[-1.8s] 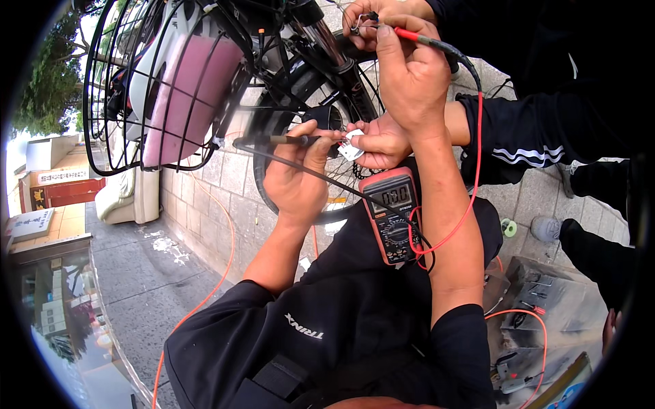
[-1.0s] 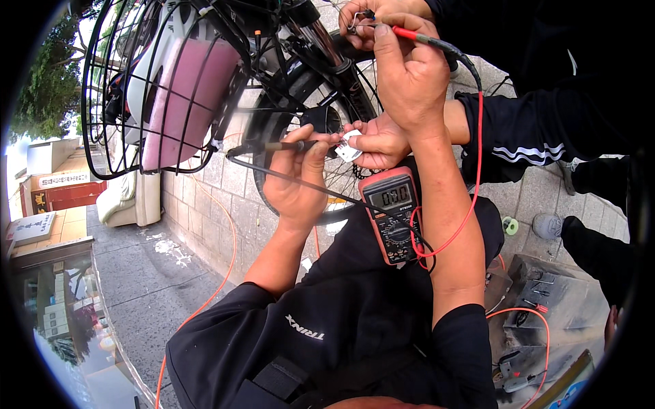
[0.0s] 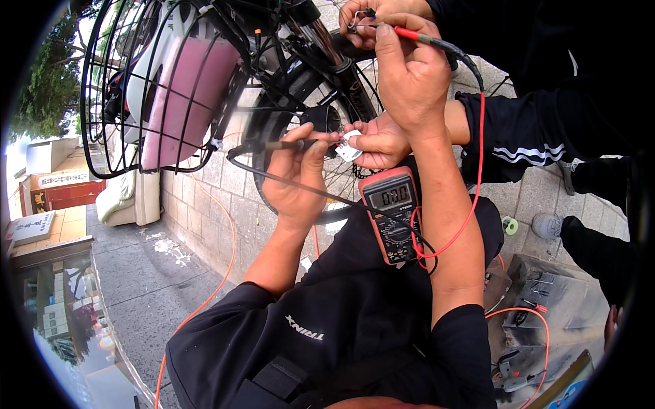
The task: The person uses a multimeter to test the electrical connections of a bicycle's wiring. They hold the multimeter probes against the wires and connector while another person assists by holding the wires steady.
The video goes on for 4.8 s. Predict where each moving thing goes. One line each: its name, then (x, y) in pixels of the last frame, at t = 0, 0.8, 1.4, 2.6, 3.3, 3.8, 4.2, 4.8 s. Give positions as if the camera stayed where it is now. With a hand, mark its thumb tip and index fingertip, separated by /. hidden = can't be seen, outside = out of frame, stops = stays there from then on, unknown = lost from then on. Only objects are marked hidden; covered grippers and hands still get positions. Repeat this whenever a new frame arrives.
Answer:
red multimeter probe: (410, 35) (410, 36) (411, 39) (410, 35) (432, 38) (424, 31) stops
right hand: (384, 29)/(385, 21) (383, 28)/(384, 23) (384, 27)/(383, 21) (386, 27)/(386, 19) (402, 26)/(401, 20) (400, 21)/(398, 13) (400, 24)/(400, 15) (396, 20)/(393, 14)

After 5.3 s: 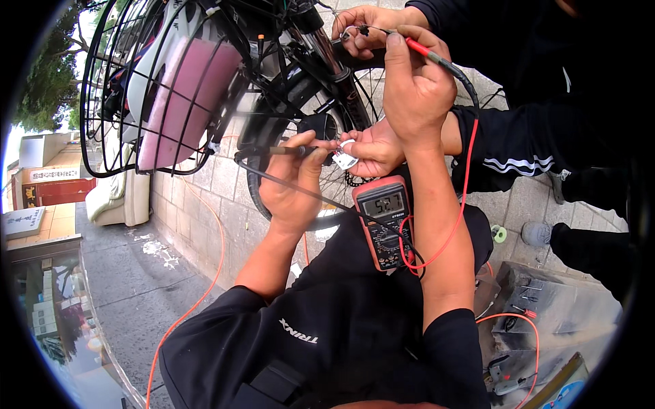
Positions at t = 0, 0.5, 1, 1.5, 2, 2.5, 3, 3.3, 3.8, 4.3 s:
black multimeter probe: (294, 150) (293, 155) (291, 151) (286, 146) (279, 146) (281, 146) stops
left hand: (319, 154)/(311, 135) (319, 154)/(310, 136) (319, 153)/(309, 132) (311, 149)/(301, 131) (305, 148)/(294, 128) (309, 148)/(297, 128) (308, 149)/(298, 129) (308, 149)/(297, 128) (309, 148)/(298, 128) (314, 150)/(302, 130)
right hand: (393, 37)/(393, 33) (395, 39)/(394, 33) (396, 39)/(400, 30) (394, 38)/(398, 31) (399, 37)/(401, 29) (400, 38)/(400, 31) (399, 39)/(401, 32) (400, 37)/(401, 31) (406, 39)/(408, 30) (406, 41)/(412, 33)

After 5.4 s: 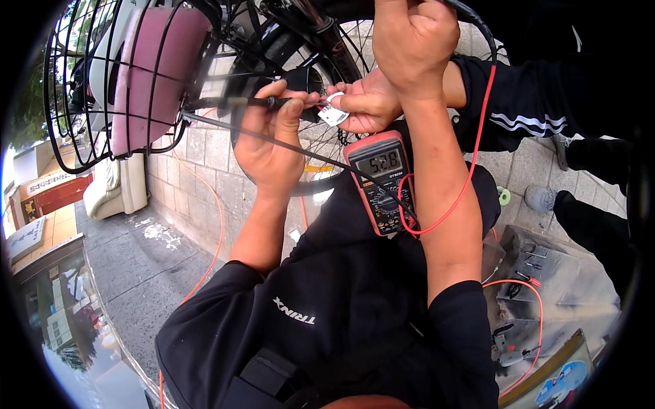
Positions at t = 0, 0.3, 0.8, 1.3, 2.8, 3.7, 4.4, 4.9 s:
red multimeter probe: outside outside outside outside outside (407, 6) (417, 4) (394, 11)
black multimeter probe: (261, 102) (267, 103) (269, 105) (273, 103) stops
right hand: outside outside outside outside outside outside outside (365, 4)/outside

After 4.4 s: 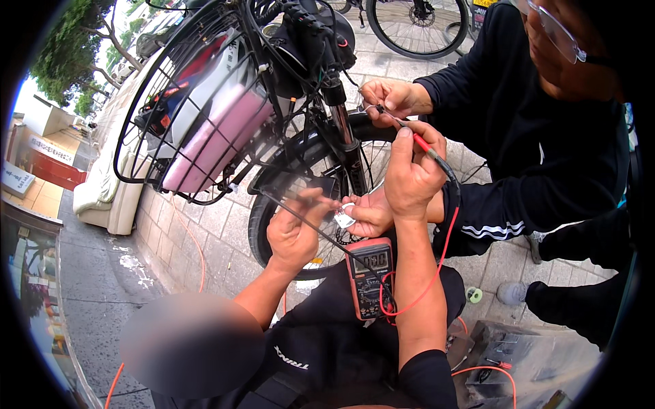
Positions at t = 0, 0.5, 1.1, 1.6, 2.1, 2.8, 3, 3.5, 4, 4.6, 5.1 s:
red multimeter probe: (422, 143) (405, 149) (390, 145) (396, 142) (419, 139) (432, 104) (423, 106) (419, 104) (420, 108) (496, 197) (392, 312)
black multimeter probe: (301, 201) (300, 201) (301, 202) (301, 202) (304, 202) (304, 199) (303, 200) (301, 200) (300, 201) (284, 211) (297, 282)
left hand: (323, 208)/(319, 189) (323, 207)/(320, 189) (324, 208)/(321, 192) (324, 209)/(321, 192) (324, 208)/(321, 191) (324, 207)/(323, 191) (324, 207)/(322, 192) (324, 208)/(321, 192) (325, 208)/(322, 193) (313, 218)/(306, 195) (312, 272)/(310, 259)
right hand: (404, 132)/(406, 126) (386, 139)/(392, 131) (374, 137)/(379, 125) (381, 135)/(386, 124) (400, 127)/(407, 120) (416, 94)/(417, 89) (408, 95)/(409, 90) (404, 94)/(400, 89) (404, 94)/(394, 91) (474, 173)/(466, 148) (382, 303)/(389, 301)

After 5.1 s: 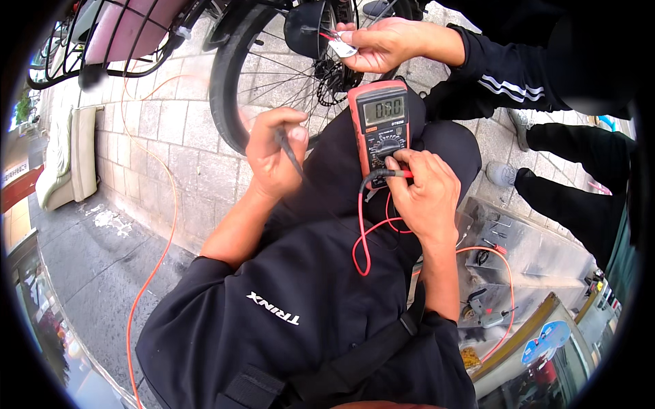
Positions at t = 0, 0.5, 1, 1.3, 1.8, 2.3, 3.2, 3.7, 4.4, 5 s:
red multimeter probe: (407, 174) (391, 161) (400, 152) (402, 151) (402, 152) (401, 151) (401, 152) (393, 165) (396, 164) (400, 162)
black multimeter probe: (286, 146) (334, 102) (354, 98) (355, 106) (351, 112) (353, 107) (349, 109) stops
left hand: (303, 129)/(299, 113) (355, 112)/(346, 93) (376, 127)/(358, 82) (376, 123)/(360, 77) (373, 127)/(358, 82) (373, 126)/(358, 81) (366, 121)/(354, 81) stops
right hand: (393, 164)/(402, 160) (383, 160)/(397, 164) (386, 149)/(406, 158) (387, 144)/(409, 156) (384, 147)/(407, 158) (386, 146)/(407, 157) (388, 153)/(404, 148) (395, 162)/(395, 143) (393, 155)/(396, 148) (391, 154)/(402, 154)

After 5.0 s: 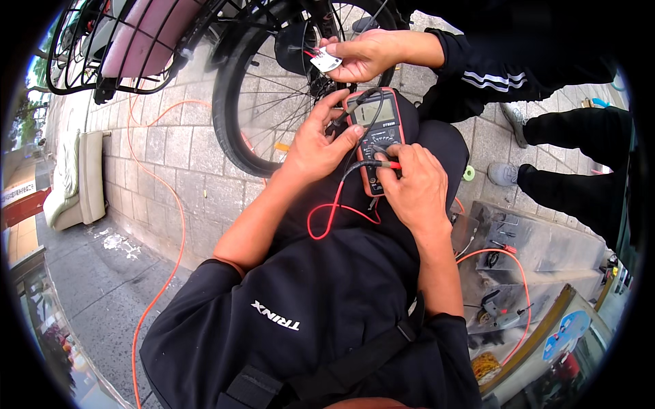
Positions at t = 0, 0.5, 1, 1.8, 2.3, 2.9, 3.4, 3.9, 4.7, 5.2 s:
red multimeter probe: (395, 166) (452, 218) (422, 232) (420, 222) (406, 237) (420, 227) (494, 39) (449, 16) (441, 17) (441, 18)
black multimeter probe: (339, 120) (273, 151) (282, 190) (278, 192) (272, 199) (266, 196) (248, 87) (240, 70) (255, 66) (256, 69)
left hand: (356, 130)/(345, 94) (294, 148)/(306, 127) (308, 176)/(326, 172) (310, 174)/(329, 173) (298, 183)/(320, 181) (288, 181)/(317, 167) (280, 72)/(284, 53) (279, 60)/(277, 47) (288, 55)/(288, 45) (289, 58)/(289, 48)
right hand: (386, 160)/(396, 158) (433, 187)/(439, 168) (403, 209)/(405, 194) (399, 196)/(400, 182) (380, 208)/(381, 195) (393, 194)/(398, 177) (465, 9)/outside outside outside/(391, 3) outside

